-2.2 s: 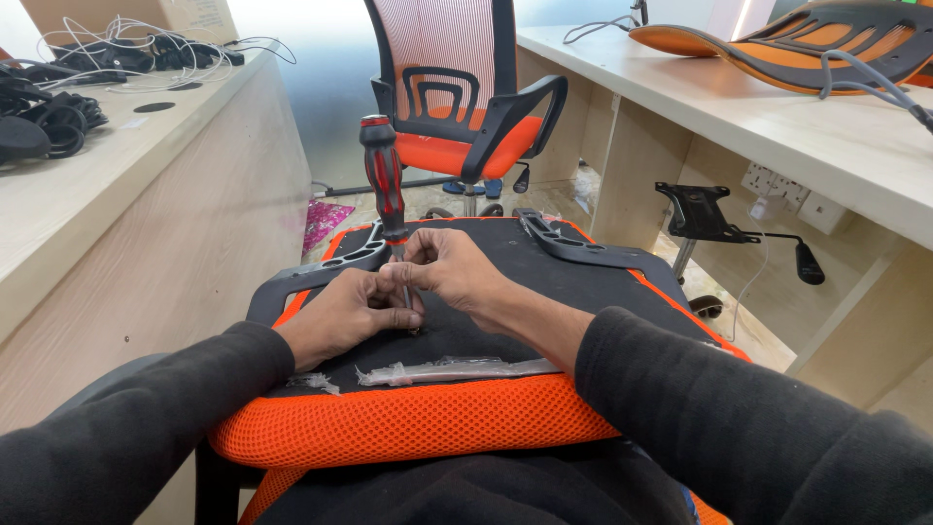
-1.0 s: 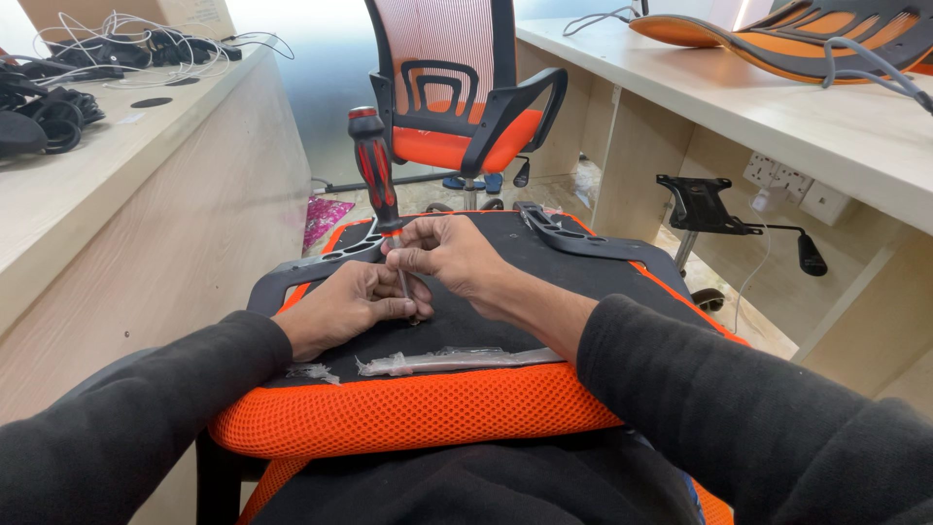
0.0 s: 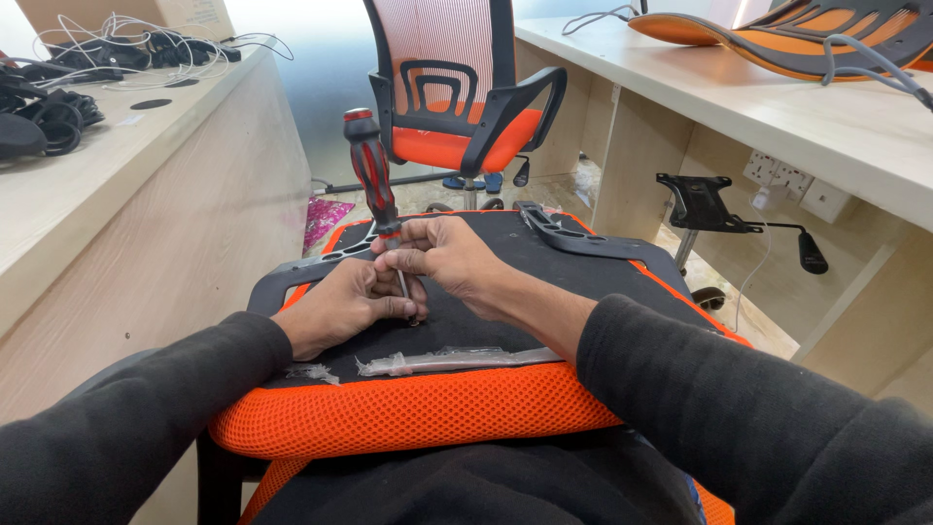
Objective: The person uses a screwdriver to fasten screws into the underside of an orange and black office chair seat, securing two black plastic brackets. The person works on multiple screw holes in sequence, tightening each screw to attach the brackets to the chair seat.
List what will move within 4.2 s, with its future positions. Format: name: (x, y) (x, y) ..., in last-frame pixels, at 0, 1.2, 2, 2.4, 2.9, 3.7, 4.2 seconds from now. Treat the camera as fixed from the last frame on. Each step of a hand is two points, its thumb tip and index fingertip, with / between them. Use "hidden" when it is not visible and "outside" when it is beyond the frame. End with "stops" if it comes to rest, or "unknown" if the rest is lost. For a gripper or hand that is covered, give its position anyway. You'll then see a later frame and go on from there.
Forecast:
red and black screwdriver: (383, 210) (390, 205) (421, 207) (398, 182) (346, 142) (349, 135) (333, 125)
orange and black chair seat with brackets: (488, 319) (488, 319) (484, 309) (482, 311) (485, 296) (472, 287) (473, 283)
silver screw: (413, 322) hidden (428, 300) stops
left hand: (413, 308)/(421, 303) (410, 303)/(418, 306) (348, 245)/(324, 262) (330, 239)/(322, 262) (341, 232)/(347, 235) (329, 220)/(347, 208) (330, 215)/(345, 203)
right hand: (388, 259)/(381, 251) (374, 209)/(382, 198) (407, 204)/(404, 221) (384, 187)/(384, 193) (335, 159)/(335, 145) (340, 153)/(343, 140) (326, 144)/(326, 131)

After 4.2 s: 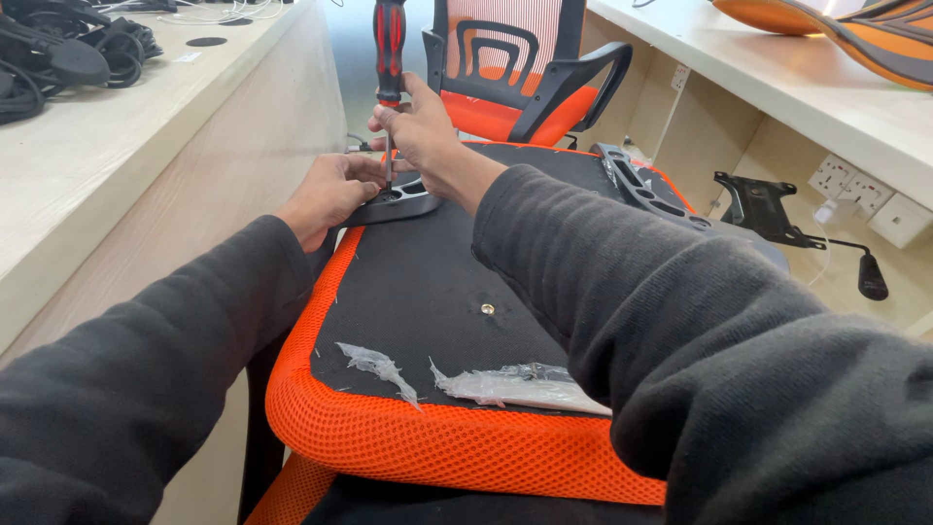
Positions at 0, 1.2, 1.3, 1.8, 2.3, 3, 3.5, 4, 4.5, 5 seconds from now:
red and black screwdriver: (389, 88) (428, 103) (425, 100) (405, 97) (360, 93) (346, 95) (336, 95) (343, 88) (345, 98) (334, 93)
orange and black chair seat with brackets: (525, 286) (542, 292) (541, 291) (525, 288) (495, 277) stops
black screw: (388, 195) (418, 201) (417, 200) (397, 199) (358, 197) (354, 199) hidden hidden hidden hidden
left hand: (375, 191)/(391, 178) (386, 193)/(384, 195) (384, 193)/(381, 196) (364, 194)/(360, 197) (326, 194)/(325, 196) (328, 195)/(333, 194) (357, 173)/(367, 173) (355, 175)/(365, 183) (358, 180)/(363, 191) (344, 188)/(348, 182)
right hand: (379, 109)/(380, 94) (416, 124)/(436, 91) (412, 121)/(426, 96) (393, 120)/(398, 102) (348, 118)/(351, 98) (331, 122)/(339, 102) (325, 63)/(319, 87) (295, 17)/(320, 51) (303, 39)/(331, 71) (315, 81)/(340, 78)

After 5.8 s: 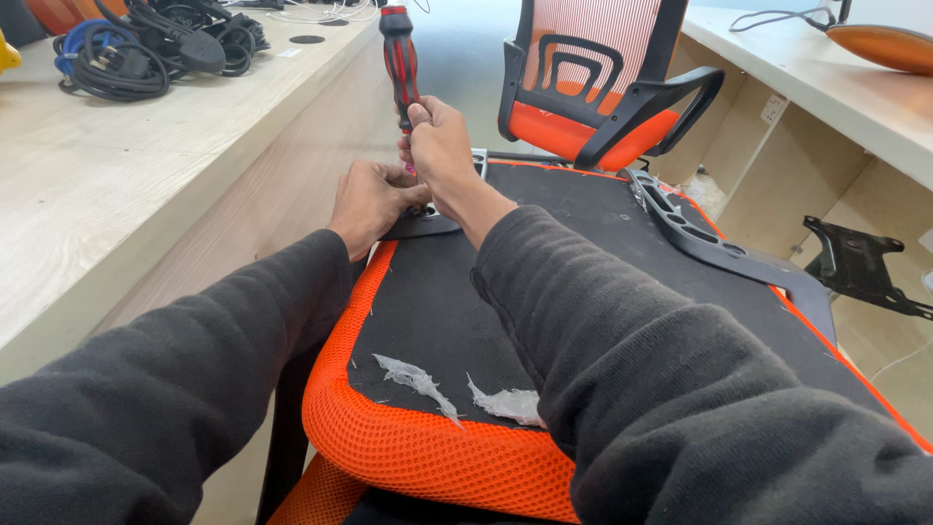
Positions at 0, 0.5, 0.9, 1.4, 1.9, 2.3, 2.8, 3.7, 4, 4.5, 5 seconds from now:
right hand: (409, 106)/(397, 108) (409, 110)/(396, 113) (404, 117)/(410, 113) (417, 113)/(419, 113) (404, 123)/(417, 116) (395, 122)/(413, 118) (406, 119)/(417, 113) (405, 114)/(408, 118) (394, 121)/(411, 118) (389, 118)/(401, 120) (399, 106)/(389, 117)

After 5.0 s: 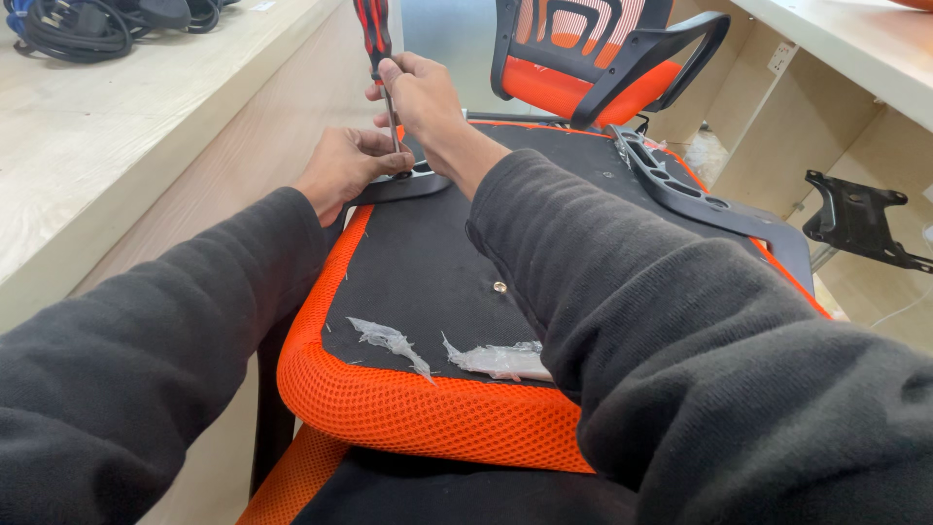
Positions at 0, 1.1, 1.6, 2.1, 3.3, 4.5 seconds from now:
red and black screwdriver: (382, 64) (400, 57) (385, 56) (374, 56) (389, 52) (393, 50)
right hand: (378, 57)/(369, 71) (376, 69)/(390, 75) (375, 60)/(379, 75) (367, 60)/(372, 69) (373, 62)/(385, 52) (389, 60)/(390, 41)

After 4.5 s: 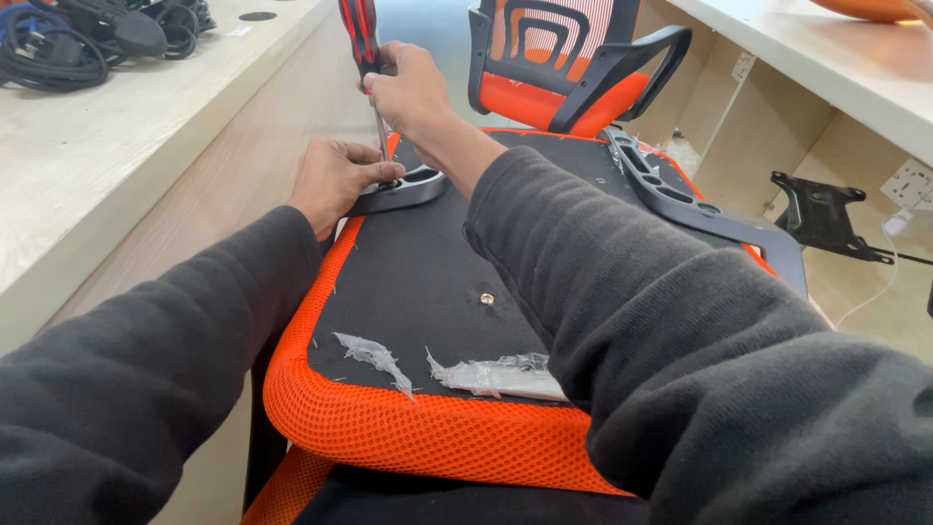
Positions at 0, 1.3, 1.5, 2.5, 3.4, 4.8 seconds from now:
left hand: (399, 174)/(389, 165) (386, 174)/(380, 167) (387, 170)/(385, 169) (387, 168)/(384, 169) (392, 172)/(370, 165) (386, 171)/(366, 165)
right hand: (366, 79)/(367, 61) (356, 82)/(362, 67) (347, 84)/(357, 75) (345, 83)/(358, 76) (345, 85)/(359, 73) (348, 77)/(360, 72)

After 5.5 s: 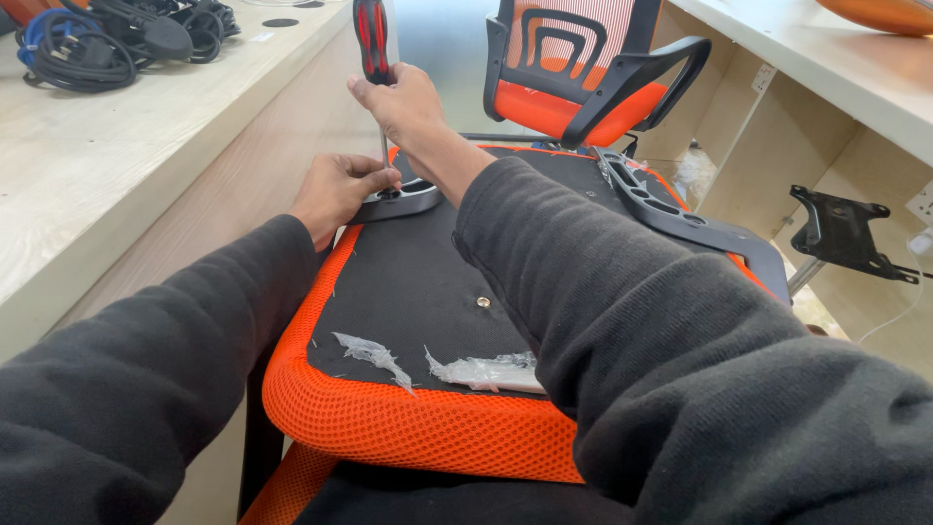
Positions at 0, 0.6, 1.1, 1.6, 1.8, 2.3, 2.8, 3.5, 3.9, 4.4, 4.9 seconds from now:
red and black screwdriver: (379, 79) (370, 83) (376, 78) (374, 79) (371, 83) (362, 85) (367, 81) (368, 82) (361, 83) (377, 78) (437, 74)
right hand: (362, 82)/(375, 85) (367, 87)/(378, 74) (367, 88)/(382, 76) (367, 92)/(376, 83) (358, 98)/(374, 85) (344, 98)/(361, 91) (355, 97)/(371, 86) (363, 93)/(378, 74) (351, 91)/(366, 76) (370, 90)/(383, 74) (432, 74)/(433, 76)

